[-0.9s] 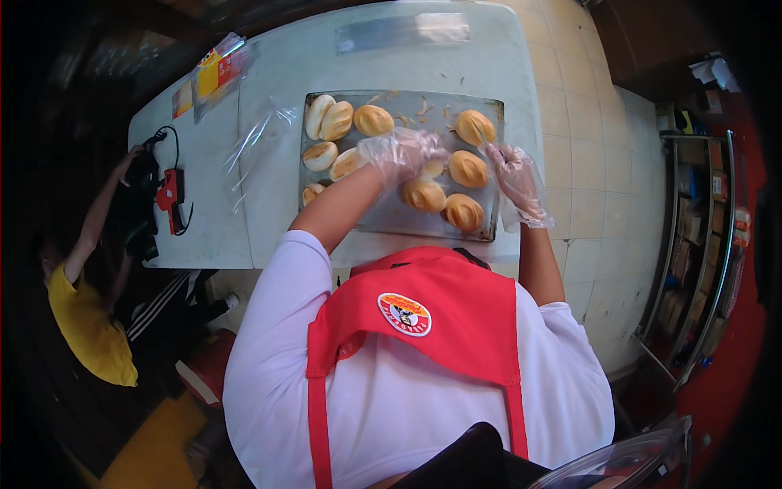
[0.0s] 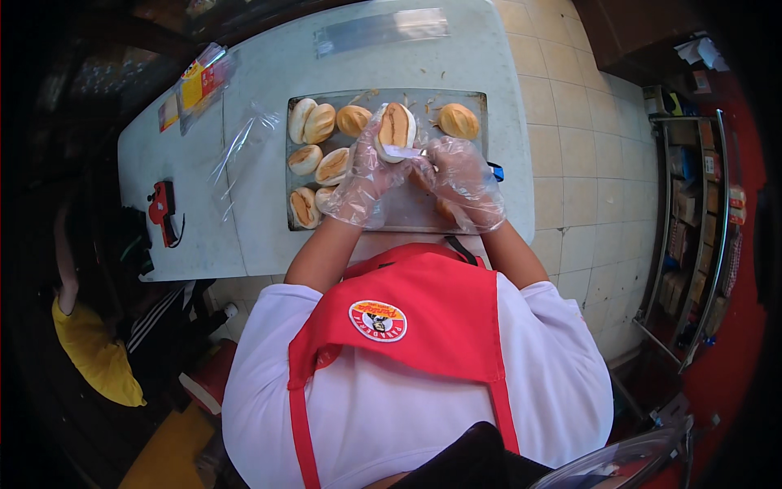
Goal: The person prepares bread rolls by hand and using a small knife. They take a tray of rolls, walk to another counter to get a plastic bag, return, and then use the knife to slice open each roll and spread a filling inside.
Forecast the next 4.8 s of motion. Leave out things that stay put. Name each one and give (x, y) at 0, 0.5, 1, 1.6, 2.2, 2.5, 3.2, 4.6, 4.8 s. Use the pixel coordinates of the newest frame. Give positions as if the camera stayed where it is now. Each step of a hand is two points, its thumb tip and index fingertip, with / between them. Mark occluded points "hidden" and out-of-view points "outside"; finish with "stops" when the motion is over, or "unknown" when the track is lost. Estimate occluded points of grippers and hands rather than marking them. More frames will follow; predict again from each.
small knife with blue handle: (437, 160) (454, 149) (447, 147) (453, 137) (443, 131) (431, 136) (422, 153) (442, 150) (448, 146)
oval bread roll with pale sides: (395, 132) (399, 136) (404, 141) (405, 147) (397, 134) (396, 119) (378, 124) (390, 137) (390, 140)
left hand: (373, 118)/(396, 116) (383, 124)/(401, 126) (387, 125)/(406, 127) (392, 126)/(409, 130) (405, 138)/(399, 113) (389, 114)/(383, 89) (354, 108)/(366, 100) (372, 110)/(392, 103) (372, 111)/(393, 103)
right hand: (419, 160)/(435, 159) (432, 151)/(449, 152) (431, 146)/(446, 144) (437, 138)/(449, 136) (430, 112)/(431, 122) (422, 108)/(415, 127) (405, 153)/(423, 153) (426, 153)/(439, 148) (430, 149)/(442, 142)

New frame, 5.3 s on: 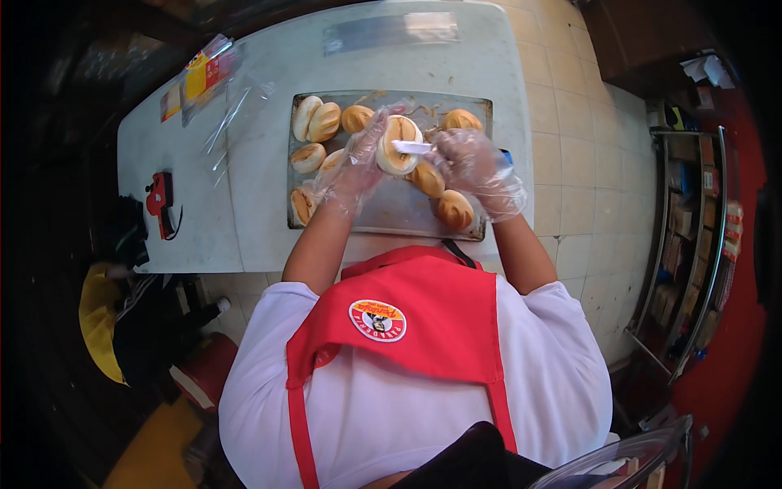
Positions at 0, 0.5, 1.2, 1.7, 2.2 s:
small knife with blue handle: (446, 152) (459, 148) (457, 145) (479, 141) (480, 142)
oval bread roll with pale sides: (398, 144) (396, 149) (397, 159) (342, 165) hidden
left hand: (382, 115)/(406, 113) (383, 117)/(405, 115) (381, 117)/(404, 115) (349, 156)/(344, 136) (366, 132)/(372, 120)
right hand: (432, 153)/(445, 150) (437, 149)/(451, 146) (441, 146)/(452, 143) (465, 134)/(472, 145) (471, 133)/(476, 144)

